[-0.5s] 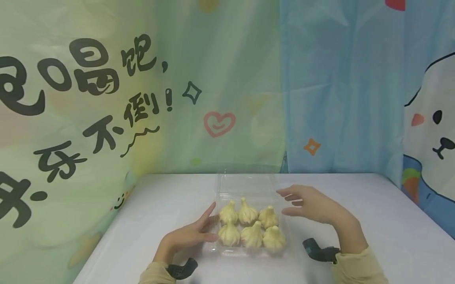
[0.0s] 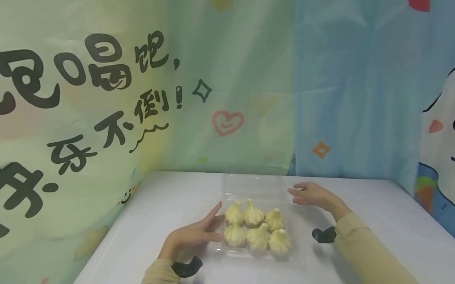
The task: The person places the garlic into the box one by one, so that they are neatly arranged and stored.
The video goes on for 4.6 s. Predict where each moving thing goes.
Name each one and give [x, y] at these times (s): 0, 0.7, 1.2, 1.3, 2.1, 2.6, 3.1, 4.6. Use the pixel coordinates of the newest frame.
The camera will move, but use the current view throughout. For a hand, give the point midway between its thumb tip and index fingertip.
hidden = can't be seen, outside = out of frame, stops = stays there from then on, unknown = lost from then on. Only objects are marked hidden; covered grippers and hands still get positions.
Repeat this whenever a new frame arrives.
right hand: [294, 187] [288, 192] [288, 188] [289, 187] [295, 198] [299, 205] [299, 210] [300, 213]

